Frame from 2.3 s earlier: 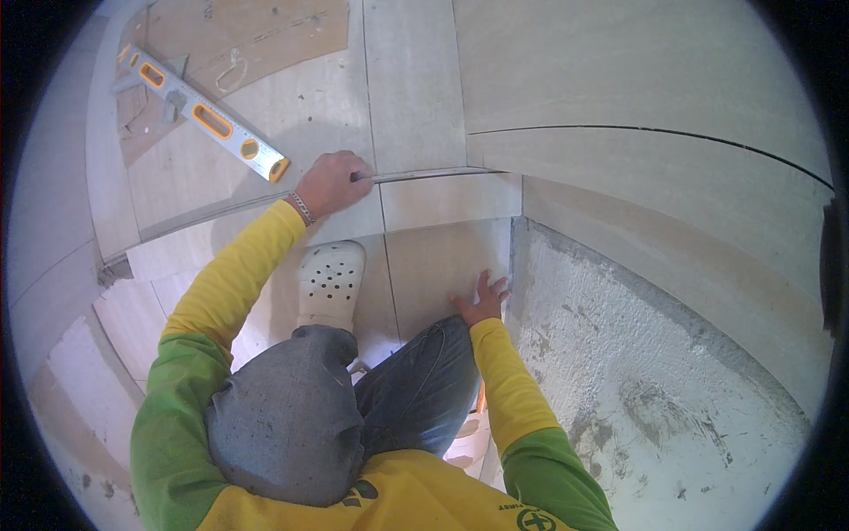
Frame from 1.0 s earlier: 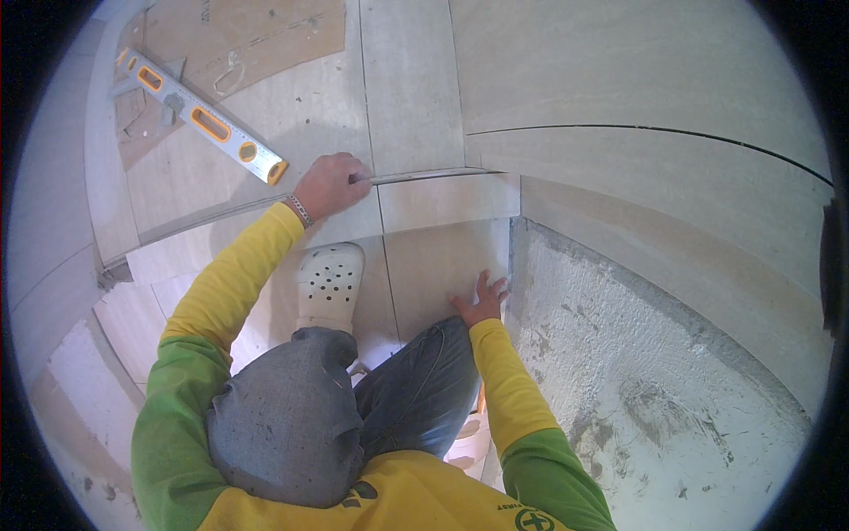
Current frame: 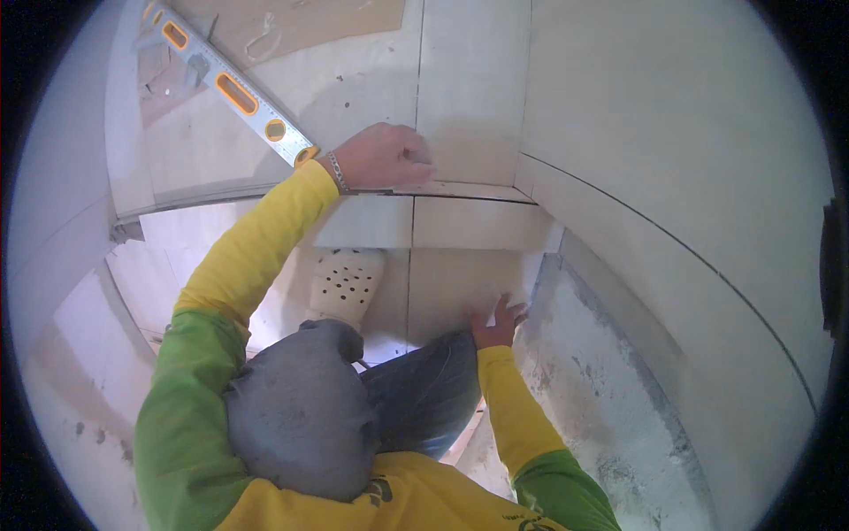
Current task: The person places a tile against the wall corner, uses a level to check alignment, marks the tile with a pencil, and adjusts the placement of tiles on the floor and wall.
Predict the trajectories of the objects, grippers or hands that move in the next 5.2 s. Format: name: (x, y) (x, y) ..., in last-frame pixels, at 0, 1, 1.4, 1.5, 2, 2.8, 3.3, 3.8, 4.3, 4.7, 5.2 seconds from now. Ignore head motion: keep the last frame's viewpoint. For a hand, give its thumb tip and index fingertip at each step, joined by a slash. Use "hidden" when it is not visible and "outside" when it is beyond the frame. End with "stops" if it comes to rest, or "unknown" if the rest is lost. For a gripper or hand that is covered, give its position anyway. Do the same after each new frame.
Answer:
short dark pencil: hidden hidden hidden hidden hidden hidden (482, 261) (464, 224) (442, 182) (422, 146) hidden
small triangular tile chip: hidden (471, 166) (474, 178) (483, 188) hidden hidden (460, 367) (460, 367) (460, 367) hidden hidden
left hand: (429, 171)/(418, 160) (466, 190)/(460, 168) (472, 196)/(468, 170) (476, 199)/(473, 174) (477, 202)/(481, 179) (403, 351)/(407, 343) (491, 285)/(494, 271) (481, 486)/(518, 478) outside (439, 164)/(451, 151) (395, 184)/(396, 173)
right hand: (464, 311)/(504, 292) (466, 315)/(504, 294) (467, 305)/(509, 285) (467, 307)/(510, 284) (468, 302)/(513, 276) (467, 298)/(511, 272) (467, 302)/(509, 279) (467, 308)/(509, 285) (466, 302)/(509, 279) (473, 294)/(514, 278) (501, 242)/(506, 232)

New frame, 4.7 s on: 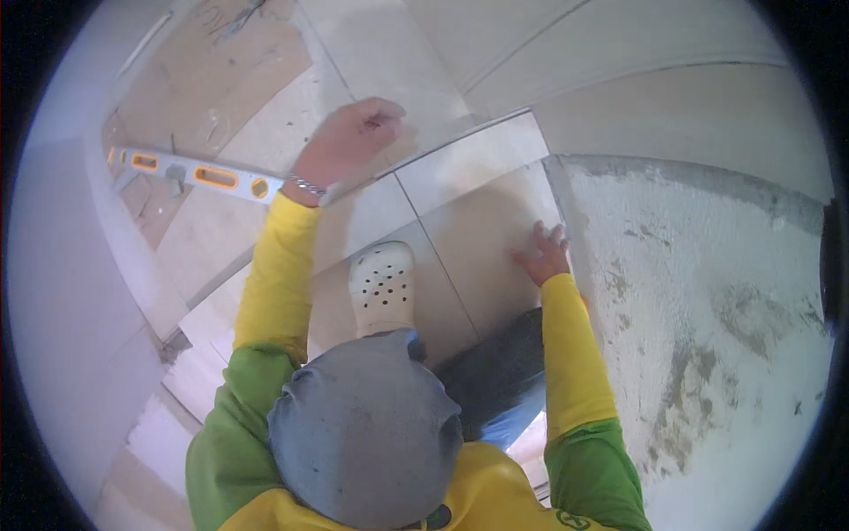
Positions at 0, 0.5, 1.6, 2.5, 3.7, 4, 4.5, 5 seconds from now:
left hand: (395, 126)/(401, 114) (378, 172)/(377, 166) (431, 144)/(430, 139) (432, 144)/(430, 141) (425, 147)/(427, 140) (426, 145)/(428, 139) (379, 146)/(363, 158) (382, 158)/(375, 172)
right hand: (513, 251)/(542, 218) (502, 179)/(504, 173) (487, 174)/(491, 177) stops

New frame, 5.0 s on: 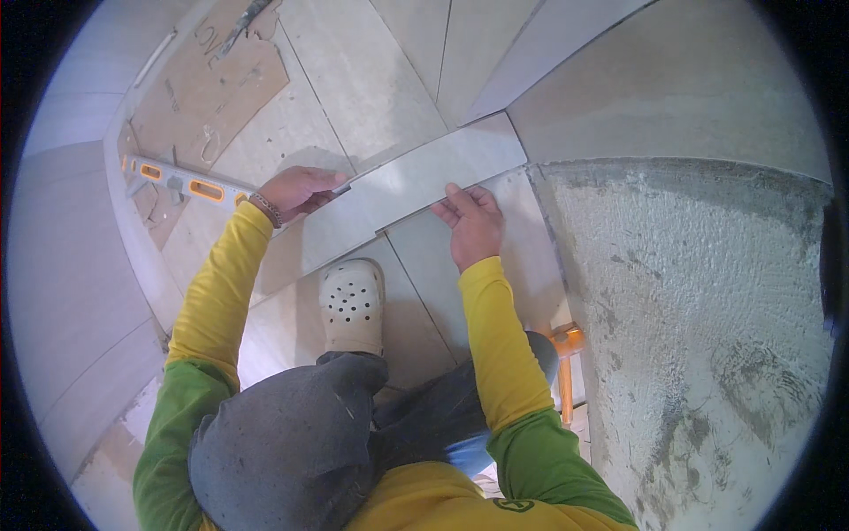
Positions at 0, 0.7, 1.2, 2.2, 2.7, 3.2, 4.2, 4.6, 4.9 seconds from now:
left hand: (343, 173)/(341, 187) (340, 175)/(342, 180) (338, 177)/(341, 179) (343, 178)/(345, 183) (337, 176)/(343, 181) (337, 175)/(343, 179) (349, 196)/(346, 203) (341, 189)/(343, 194) (341, 192)/(341, 198)
right hand: (453, 184)/(461, 186) (452, 184)/(461, 186) (452, 183)/(462, 187) (456, 186)/(468, 187) (452, 183)/(460, 186) (452, 183)/(462, 185) (475, 190)/(484, 194) stops

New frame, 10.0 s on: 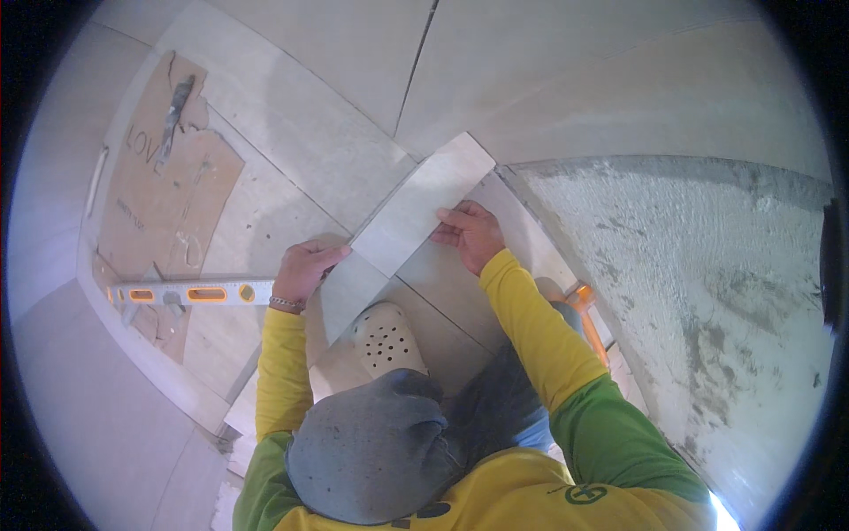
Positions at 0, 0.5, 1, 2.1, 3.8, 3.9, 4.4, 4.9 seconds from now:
short dark pencil: hidden hidden hidden hidden hidden hidden (327, 257) (381, 197)
left hand: (347, 245)/(330, 263) (346, 245)/(334, 261) (348, 247)/(340, 257) (348, 245)/(336, 259) (348, 246)/(338, 258) (347, 247)/(337, 259) (345, 251)/(340, 250) (388, 196)/(384, 190)

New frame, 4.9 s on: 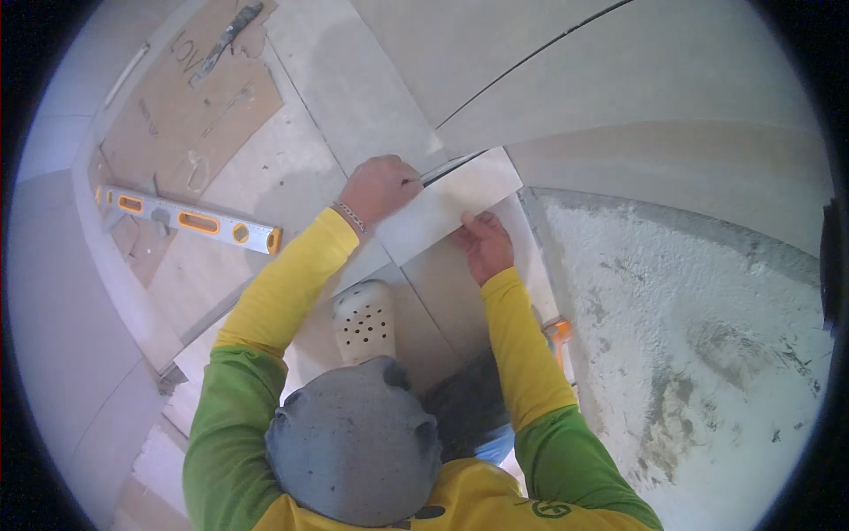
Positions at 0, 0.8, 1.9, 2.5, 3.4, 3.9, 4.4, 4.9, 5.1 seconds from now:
short dark pencil: (409, 181) (416, 187) (412, 183) (407, 184) (407, 181) (382, 205) (306, 208) (400, 183) (398, 183)
left hand: (417, 182)/(413, 175) (421, 184)/(413, 184) (420, 181)/(413, 182) (418, 182)/(413, 178) (416, 180)/(413, 178) (399, 200)/(399, 188) (321, 200)/(318, 190) (408, 187)/(400, 184) (403, 185)/(399, 184)
right hand: (468, 210)/(471, 213) (469, 212)/(475, 215) (467, 210)/(471, 214) (465, 210)/(471, 214) (465, 209)/(469, 212) (464, 209)/(463, 210) (505, 289)/(515, 277) (511, 342)/(522, 332) (512, 340)/(522, 330)

